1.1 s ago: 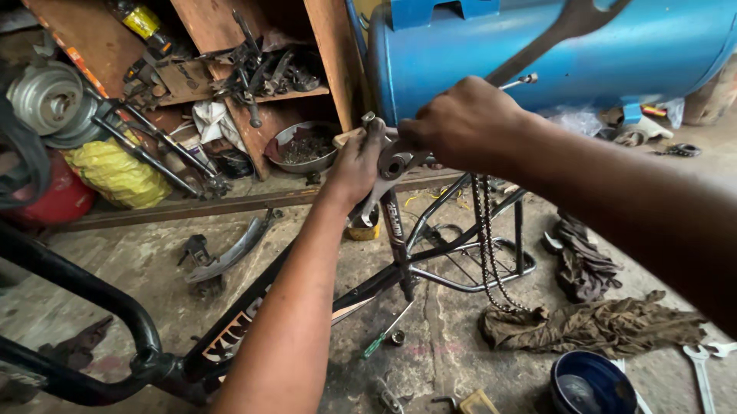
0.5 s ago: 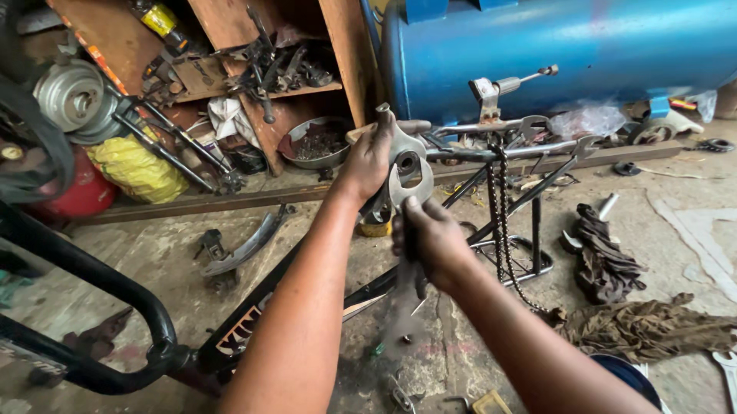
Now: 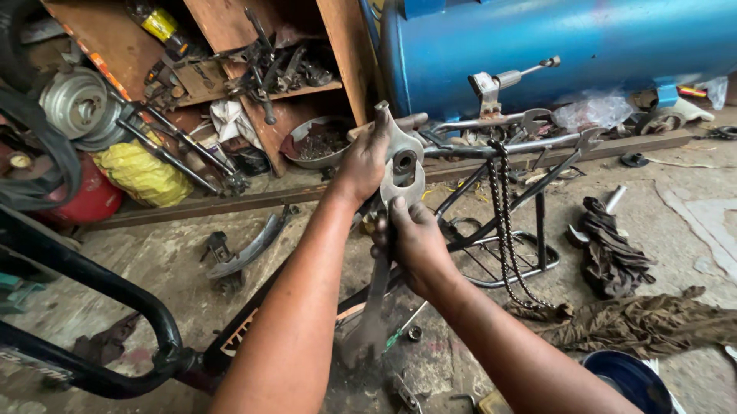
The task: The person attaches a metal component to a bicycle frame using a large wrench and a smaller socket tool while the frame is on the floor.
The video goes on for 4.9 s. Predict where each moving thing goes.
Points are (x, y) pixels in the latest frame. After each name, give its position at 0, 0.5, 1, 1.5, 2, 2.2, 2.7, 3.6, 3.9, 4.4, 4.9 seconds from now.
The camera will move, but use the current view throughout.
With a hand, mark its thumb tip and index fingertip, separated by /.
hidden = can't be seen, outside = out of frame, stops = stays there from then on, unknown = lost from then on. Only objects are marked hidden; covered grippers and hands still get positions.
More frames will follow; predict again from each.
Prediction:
large double open-ended wrench: (381, 265) (524, 111) (476, 219) (364, 259) (382, 264) (445, 250) (531, 90) (351, 252) (370, 261) (400, 262) (390, 244)
left hand: (382, 112)/(422, 120) (384, 114)/(416, 124) (379, 113)/(419, 123) (388, 110)/(421, 123) (389, 110)/(421, 125) (390, 111)/(422, 125) (385, 111)/(407, 127) (390, 115)/(417, 135) (384, 112)/(414, 135) (402, 147)/(406, 136) (413, 171)/(392, 135)
right hand: (398, 197)/(390, 210) (451, 144)/(444, 130) (440, 164)/(441, 170) (388, 200)/(377, 207) (391, 204)/(387, 214) (413, 198)/(412, 197) (438, 143)/(443, 131) (383, 199)/(368, 206) (385, 199)/(377, 213) (395, 204)/(390, 216) (393, 226)/(379, 243)

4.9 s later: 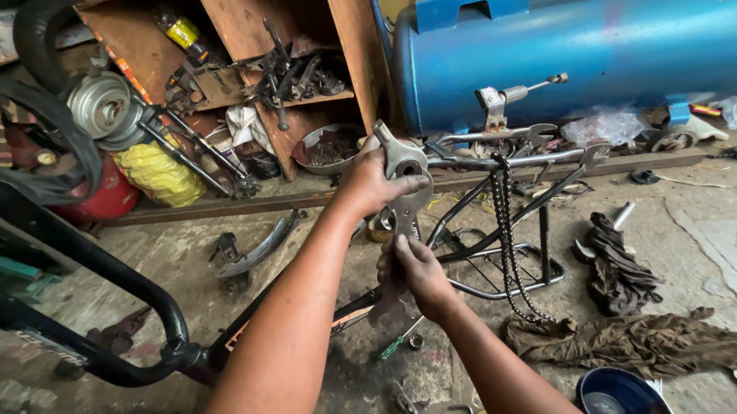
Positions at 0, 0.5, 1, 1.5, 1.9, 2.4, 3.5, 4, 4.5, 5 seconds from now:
large double open-ended wrench: (398, 251) (399, 250) (413, 250) (410, 244) (411, 238) (413, 236) (424, 235) (441, 240) (451, 307) (455, 326)
left hand: (423, 180)/(404, 144) (381, 142)/(397, 135) (384, 143)/(401, 141) (425, 199)/(388, 135) (425, 194)/(383, 143) (427, 197)/(381, 155) (428, 197)/(381, 166) (424, 194)/(381, 158) (398, 218)/(363, 175) (382, 219)/(351, 189)
right hand: (402, 233)/(388, 250) (399, 233)/(389, 253) (404, 234)/(404, 250) (408, 233)/(400, 250) (408, 233)/(398, 253) (405, 233)/(403, 253) (426, 229)/(416, 249) (434, 235)/(427, 246) (444, 316)/(443, 310) (450, 327)/(449, 316)

